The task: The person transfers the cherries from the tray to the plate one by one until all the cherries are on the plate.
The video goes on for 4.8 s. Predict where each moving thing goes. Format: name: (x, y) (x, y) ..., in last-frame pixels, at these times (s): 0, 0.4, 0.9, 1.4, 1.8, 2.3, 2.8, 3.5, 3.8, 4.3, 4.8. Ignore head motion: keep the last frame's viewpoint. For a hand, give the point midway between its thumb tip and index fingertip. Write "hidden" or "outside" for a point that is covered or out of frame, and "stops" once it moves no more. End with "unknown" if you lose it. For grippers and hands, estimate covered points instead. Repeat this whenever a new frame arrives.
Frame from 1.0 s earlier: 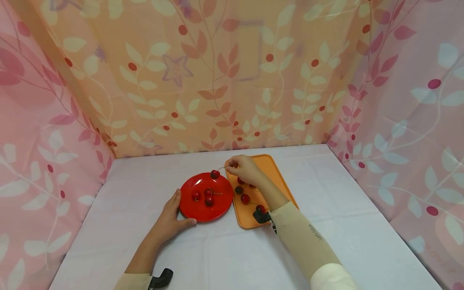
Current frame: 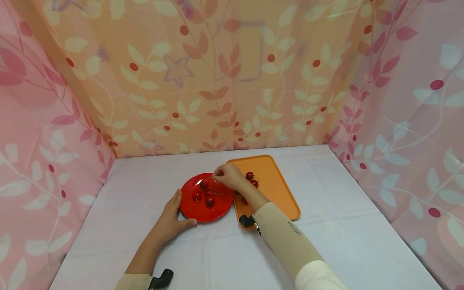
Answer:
right hand: (212, 178) (211, 181) (212, 183) (217, 178) (227, 176) (242, 178) (253, 185) (259, 186) (260, 188) (259, 193) (258, 194)

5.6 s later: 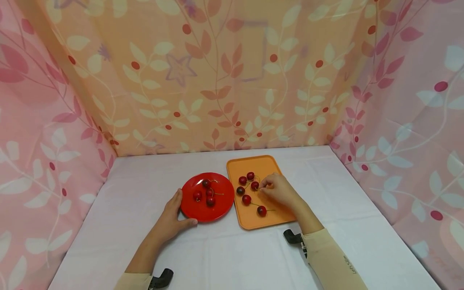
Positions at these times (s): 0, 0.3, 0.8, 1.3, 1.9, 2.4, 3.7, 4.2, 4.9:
red cherry: (254, 186) (253, 183) (249, 180) (241, 178) (226, 182) (212, 187) (201, 207) stops
right hand: (260, 190) (259, 189) (257, 187) (250, 185) (236, 189) (224, 194) (209, 208) (211, 207) (222, 198)

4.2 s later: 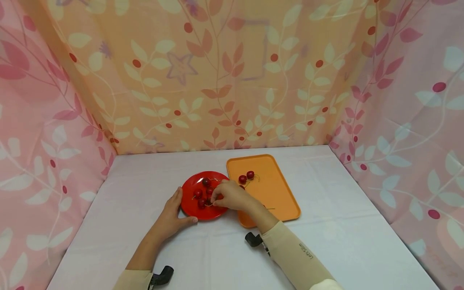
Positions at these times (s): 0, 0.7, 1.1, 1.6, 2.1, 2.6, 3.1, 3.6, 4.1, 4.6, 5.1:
right hand: (211, 205) (223, 196) (236, 194) (255, 196) (269, 199) (272, 202) (273, 207) (274, 210) (274, 210) (274, 209) (273, 203)

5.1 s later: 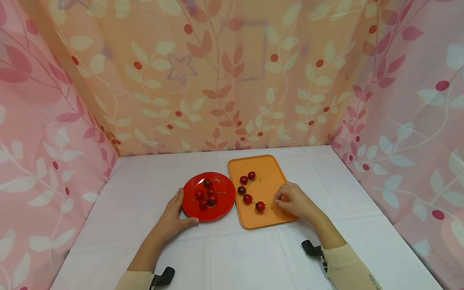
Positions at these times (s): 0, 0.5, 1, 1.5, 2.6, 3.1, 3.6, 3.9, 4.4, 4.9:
red cherry: (260, 206) (254, 197) (241, 185) (224, 178) (202, 183) (200, 187) stops
right hand: (274, 203) (268, 194) (254, 182) (238, 174) (212, 176) (210, 180) (212, 183) (213, 183) (216, 180) (226, 173)

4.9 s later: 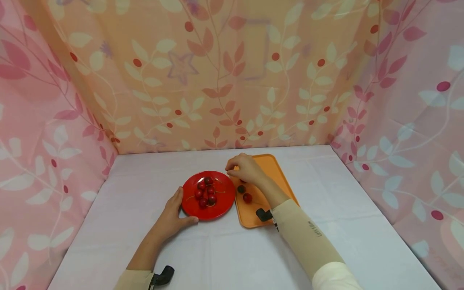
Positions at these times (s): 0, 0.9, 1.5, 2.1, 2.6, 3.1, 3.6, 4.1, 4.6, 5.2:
right hand: (226, 172) (244, 167) (254, 168) (258, 172) (259, 175) (258, 177) (258, 177) (258, 177) (259, 173) (254, 168)

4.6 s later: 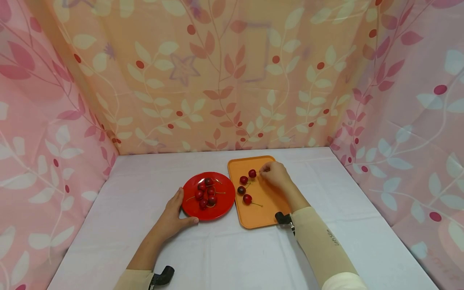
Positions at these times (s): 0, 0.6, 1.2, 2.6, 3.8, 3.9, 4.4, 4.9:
red cherry: (252, 173) (246, 169) (237, 169) (219, 181) (220, 186) stops
right hand: (259, 174) (254, 169) (245, 169) (226, 179) (226, 182) (227, 181) (238, 181) (251, 190)

